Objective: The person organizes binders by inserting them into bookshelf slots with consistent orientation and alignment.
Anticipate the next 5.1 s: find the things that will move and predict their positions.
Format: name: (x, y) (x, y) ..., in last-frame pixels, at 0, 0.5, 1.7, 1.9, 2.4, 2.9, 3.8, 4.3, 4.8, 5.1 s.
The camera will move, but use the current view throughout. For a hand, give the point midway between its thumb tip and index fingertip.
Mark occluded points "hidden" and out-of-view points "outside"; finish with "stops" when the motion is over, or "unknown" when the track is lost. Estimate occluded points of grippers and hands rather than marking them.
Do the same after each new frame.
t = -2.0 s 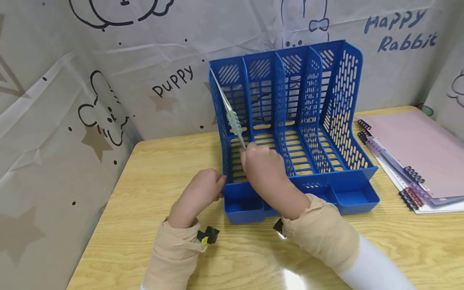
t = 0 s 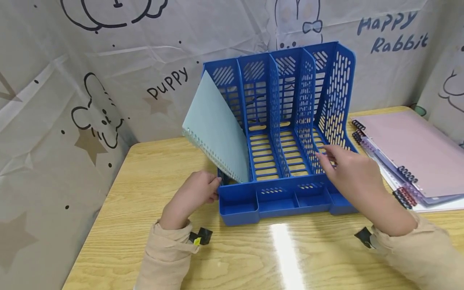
large pink binder with black rings: (413, 151) (413, 151) (413, 151) (413, 151) (413, 151) (420, 133) (414, 135) (418, 137) (421, 134) (421, 135)
right hand: (314, 152) (338, 155) (376, 147) (372, 143) (362, 139) (357, 139) (357, 137) (360, 135) (364, 133) (368, 131)

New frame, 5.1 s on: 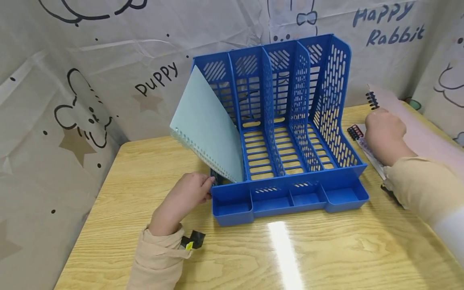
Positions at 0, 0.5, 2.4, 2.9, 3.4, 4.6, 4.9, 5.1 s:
large pink binder with black rings: (419, 133) (404, 136) hidden hidden (335, 79) hidden hidden (266, 90)

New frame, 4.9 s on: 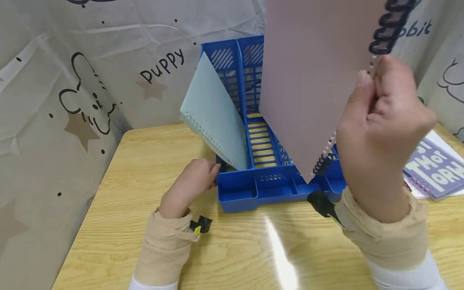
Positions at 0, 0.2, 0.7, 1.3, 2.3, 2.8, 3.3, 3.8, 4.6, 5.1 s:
large pink binder with black rings: hidden (294, 68) (270, 73) (254, 87) (280, 95) (284, 95) (284, 95) (280, 94) (266, 95) (249, 95)

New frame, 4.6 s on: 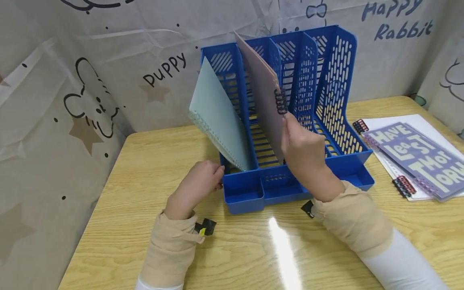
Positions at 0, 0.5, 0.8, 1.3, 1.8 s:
large pink binder with black rings: (267, 97) (251, 96) (250, 97) (253, 101) (253, 101)
right hand: (279, 118) (254, 129) (250, 132) (268, 140) (301, 152)

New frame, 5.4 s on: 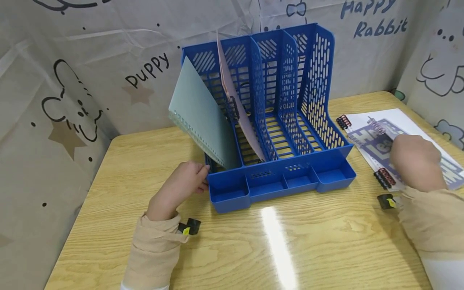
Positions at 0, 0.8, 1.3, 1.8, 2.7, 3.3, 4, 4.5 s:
small translucent binder with purple rings: hidden (391, 102) (392, 98) (380, 96) (322, 91) (291, 81) (274, 108) (274, 112)

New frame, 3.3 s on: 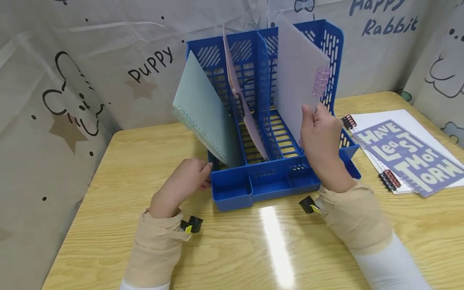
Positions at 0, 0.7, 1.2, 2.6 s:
small translucent binder with purple rings: (299, 79) (280, 106) (279, 111) (279, 116)
right hand: (297, 113) (281, 133) (281, 149) (295, 149)

